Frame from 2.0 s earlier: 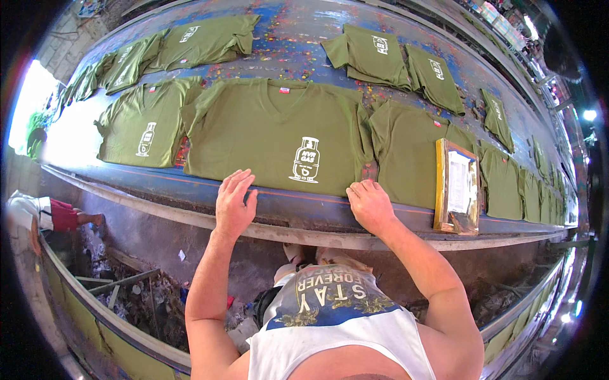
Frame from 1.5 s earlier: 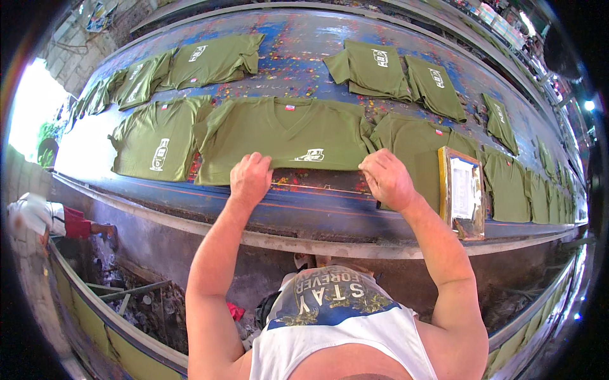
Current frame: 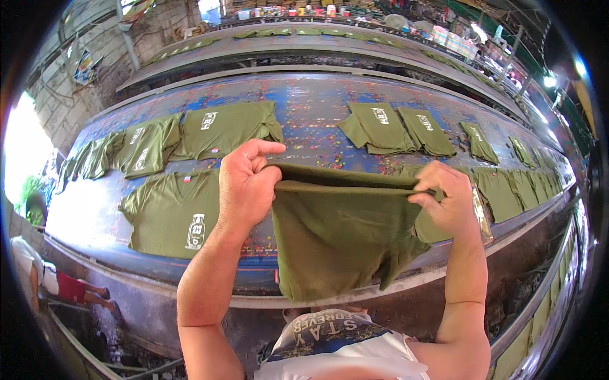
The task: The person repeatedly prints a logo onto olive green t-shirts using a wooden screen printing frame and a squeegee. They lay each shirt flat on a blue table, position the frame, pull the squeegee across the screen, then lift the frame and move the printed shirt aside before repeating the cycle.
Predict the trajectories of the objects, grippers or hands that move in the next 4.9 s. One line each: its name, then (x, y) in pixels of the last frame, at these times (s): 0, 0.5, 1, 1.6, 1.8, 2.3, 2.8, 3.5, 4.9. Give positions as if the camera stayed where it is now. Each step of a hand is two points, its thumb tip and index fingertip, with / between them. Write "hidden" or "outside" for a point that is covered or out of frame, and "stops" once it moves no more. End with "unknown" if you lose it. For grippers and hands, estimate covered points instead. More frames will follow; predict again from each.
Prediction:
olive green t-shirt: (338, 228) (319, 115) (314, 127) stops
olive green t-shirt: (176, 213) (176, 213) (176, 213) (176, 213) (176, 213) (176, 208) (196, 215) (224, 224) (249, 128)
left hand: (273, 172)/(281, 153) (278, 93)/(280, 81) (290, 200)/(288, 188) (230, 256)/(229, 247) (185, 257)/(183, 249) (177, 244)/(174, 228) (177, 182)/(180, 158) (138, 169)/(137, 149) (221, 158)/(213, 147)
right hand: (408, 196)/(419, 189) (375, 103)/(373, 96) (351, 182)/(348, 177) (266, 286)/(261, 279) (243, 275)/(236, 265) (226, 232)/(223, 228) (218, 261)/(219, 250) (255, 214)/(242, 187) (272, 149)/(280, 148)

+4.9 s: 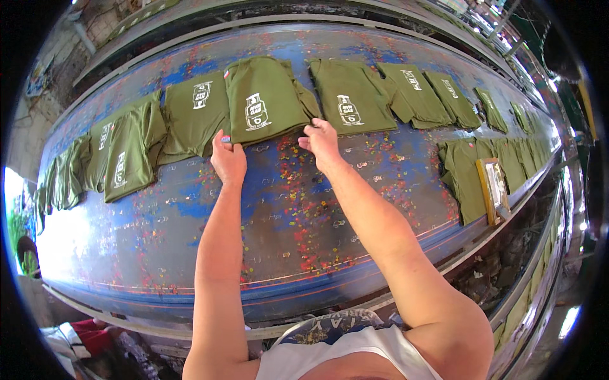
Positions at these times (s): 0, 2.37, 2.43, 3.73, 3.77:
olive green t-shirt: (265, 99) hidden hidden (366, 104) (366, 104)
small wooden squeegee: (502, 212) (502, 212) (502, 212) (482, 216) (481, 216)
left hand: (233, 144)/(220, 131) (371, 210)/(363, 197) (380, 210)/(371, 198) (476, 193)/(472, 185) (474, 193)/(470, 184)
right hand: (305, 127)/(310, 122) (527, 241)/(528, 238) (528, 239)/(529, 235) (502, 220)/(501, 213) (502, 219)/(500, 212)

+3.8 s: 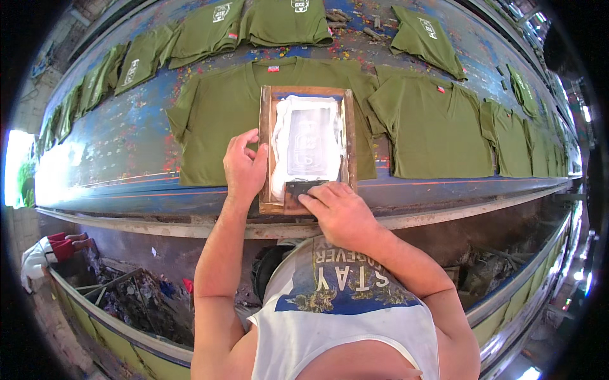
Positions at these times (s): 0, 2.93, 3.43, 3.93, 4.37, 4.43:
wooden screen printing frame: (306, 148) (304, 151) (303, 147) (354, 137) (462, 155) (469, 158)
small wooden squeegee: (304, 197) (304, 202) (488, 192) stops
left hand: (262, 148)/(255, 133) (263, 155)/(254, 139) (264, 172)/(265, 157) (299, 171)/(295, 154) (449, 172)/(454, 156) (458, 173)/(463, 158)
right hand: (320, 215)/(306, 198) (324, 212)/(307, 198) (354, 186)/(365, 158) (392, 177)/(393, 151) (491, 182)/(487, 170) (498, 184)/(493, 173)

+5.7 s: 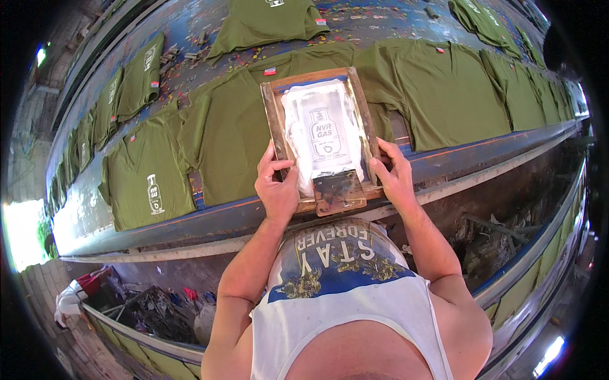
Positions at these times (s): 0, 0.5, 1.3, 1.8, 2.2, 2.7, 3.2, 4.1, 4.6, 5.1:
wooden screen printing frame: (322, 140) (321, 140) (320, 138) (320, 138) (321, 139) (322, 139) (321, 139) (307, 146) stops
small wooden squeegee: (339, 192) (339, 192) (333, 182) (332, 169) (316, 100) (327, 158) (334, 187) (331, 191) stops
left hand: (294, 167)/(290, 164) (292, 167)/(290, 166) (293, 163)/(289, 156) (289, 163)/(270, 140) (289, 165)/(270, 145) (288, 165)/(269, 147) (293, 158)/(275, 142) (147, 232)/(139, 224) (153, 220)/(142, 210) (108, 173)/(103, 157)
right hand: (371, 160)/(375, 140) (369, 162)/(375, 140) (355, 193)/(336, 177) (351, 192)/(334, 173) (337, 105)/(318, 95) (340, 176)/(323, 162) (336, 210)/(328, 190) (205, 220)/(196, 213) (176, 183)/(167, 184) (174, 218)/(160, 211)

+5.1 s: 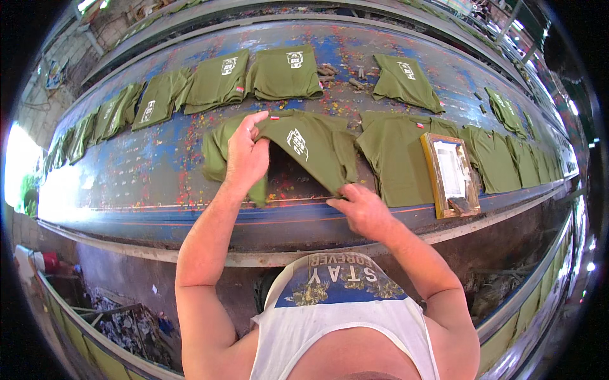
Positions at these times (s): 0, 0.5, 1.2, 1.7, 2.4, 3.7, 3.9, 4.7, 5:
olive green t-shirt: (290, 152) (293, 138) (357, 137) (354, 27) (349, 74) stops
left hand: (264, 135)/(267, 113) (255, 95)/(255, 78) (266, 59)/(282, 47) (310, 5)/outside (327, 103)/(318, 92) (452, 304)/(480, 293) (471, 303)/(492, 299) (503, 288)/(510, 286) (453, 193)/(457, 185)
right hand: (347, 211)/(332, 200) (306, 187)/(315, 182) (433, 85)/(433, 58) (392, 16)/(389, 9) (391, 90)/(387, 85) (340, 262)/(336, 261) (375, 271)/(373, 270) (444, 254)/(442, 251) (457, 223)/(459, 209)

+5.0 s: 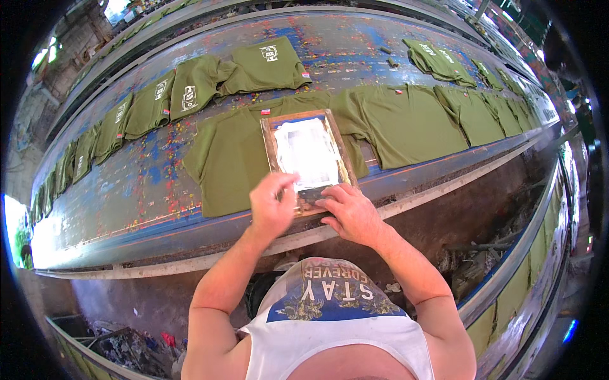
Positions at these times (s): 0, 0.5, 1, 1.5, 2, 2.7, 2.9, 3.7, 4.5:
wooden screen printing frame: (307, 160) (312, 168) (306, 173) (299, 176) (306, 171) (309, 171) (310, 171) (310, 172) (306, 167)
small wooden squeegee: (317, 197) (318, 182) (292, 131) (313, 153) (313, 174) (304, 137) (310, 172) (308, 147) (320, 198)
left hand: (292, 185)/(295, 173) (277, 165)/(270, 158) (270, 170)/(260, 166) (265, 172)/(253, 170) (271, 170)/(263, 166) (273, 171)/(265, 165) (274, 172)/(266, 166) (273, 170)/(265, 165) (278, 184)/(272, 167)
right hand: (328, 222)/(322, 203) (335, 181)/(321, 175) (305, 132)/(294, 130) (319, 141)/(309, 148) (330, 178)/(315, 175) (320, 140)/(304, 136) (330, 180)/(313, 173) (326, 148)/(311, 142) (340, 205)/(335, 187)

